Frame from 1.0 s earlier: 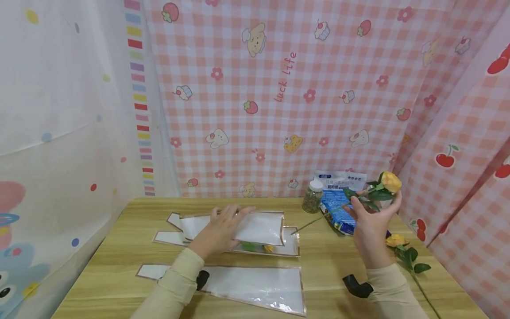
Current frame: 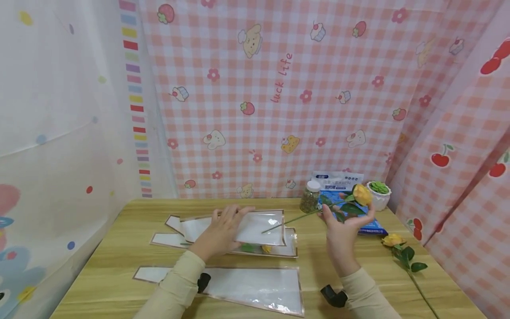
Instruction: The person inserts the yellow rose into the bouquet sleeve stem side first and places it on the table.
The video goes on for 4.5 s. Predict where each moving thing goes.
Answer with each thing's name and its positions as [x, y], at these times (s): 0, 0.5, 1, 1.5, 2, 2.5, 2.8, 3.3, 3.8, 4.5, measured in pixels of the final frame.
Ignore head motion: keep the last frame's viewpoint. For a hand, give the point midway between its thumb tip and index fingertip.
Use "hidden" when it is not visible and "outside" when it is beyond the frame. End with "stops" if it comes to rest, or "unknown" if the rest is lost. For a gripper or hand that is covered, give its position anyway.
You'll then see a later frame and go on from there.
yellow rose: [336, 206] [322, 210] [303, 210] [293, 212] [287, 215] [279, 217] [274, 218] [268, 221] [263, 225] [253, 226]
right hand: [341, 198] [328, 204] [316, 205] [319, 206] [311, 206] [302, 208] [301, 210] [295, 213] [289, 216] [280, 220]

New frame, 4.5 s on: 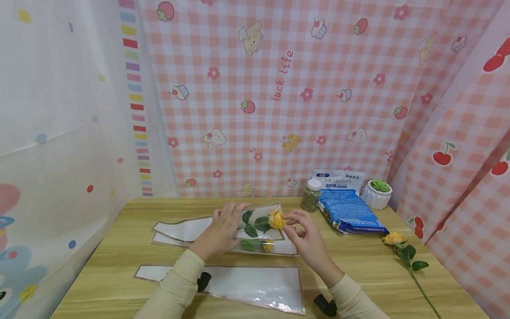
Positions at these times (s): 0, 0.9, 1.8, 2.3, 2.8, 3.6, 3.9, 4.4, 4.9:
yellow rose: [254, 225] [245, 227] [244, 227] [250, 210] [259, 209] [254, 210] stops
clear bouquet sleeve: [240, 224] [237, 226] [237, 225] [235, 208] stops
left hand: [245, 220] [246, 220] [244, 218] [220, 206] [210, 217] [229, 257] [230, 263] [238, 273] [252, 280]
right hand: [281, 219] [270, 223] [267, 224] [283, 206] [287, 203] [297, 208] [309, 216] unknown

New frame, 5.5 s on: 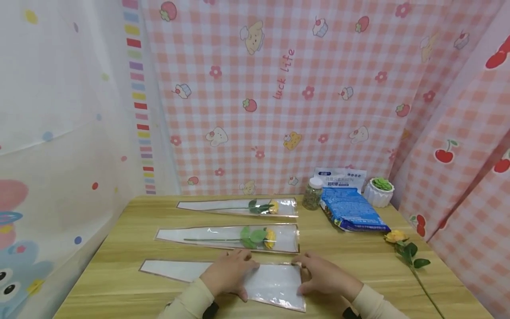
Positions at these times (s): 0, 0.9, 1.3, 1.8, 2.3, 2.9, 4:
clear bouquet sleeve: [237, 281] [235, 278] [236, 278] [236, 278] [236, 267] [233, 262] [238, 261]
left hand: [253, 277] [252, 278] [253, 277] [261, 270] [265, 259] [266, 254] [261, 249]
right hand: [291, 272] [286, 260] [289, 268] [288, 255] [284, 253] [276, 263] [284, 257]

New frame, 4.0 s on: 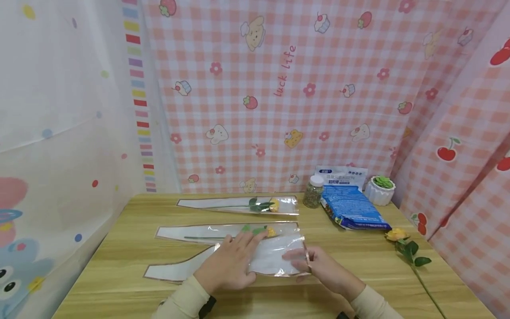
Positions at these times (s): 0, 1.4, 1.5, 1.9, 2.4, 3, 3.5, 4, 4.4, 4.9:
yellow rose: [410, 259] [410, 259] [410, 259] [410, 259] [410, 259] [406, 254] [398, 224] [381, 205] [369, 203] [355, 211]
clear bouquet sleeve: [238, 260] [239, 260] [239, 260] [239, 256] [234, 255] [231, 253] stops
left hand: [261, 247] [276, 251] [276, 250] [277, 247] [269, 245] stops
right hand: [284, 255] [281, 248] [281, 248] [301, 232] [386, 217] [388, 224] [393, 189] [408, 183] [401, 186] [383, 195]

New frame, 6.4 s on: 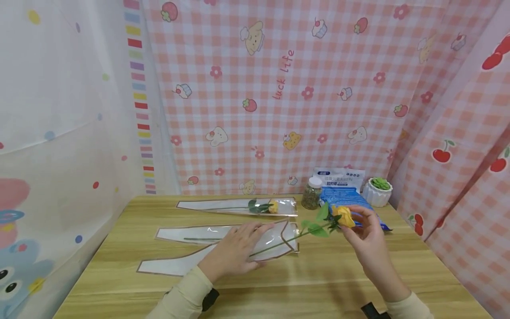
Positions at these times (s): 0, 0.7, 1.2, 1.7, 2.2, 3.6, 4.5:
yellow rose: [311, 231] [294, 236] [284, 240] [276, 243] [266, 245] [260, 246] [262, 260]
left hand: [270, 240] [267, 241] [263, 241] [261, 239] [261, 237] [267, 239] [269, 250]
right hand: [339, 214] [321, 223] [310, 229] [301, 236] [296, 236] [282, 240] [282, 249]

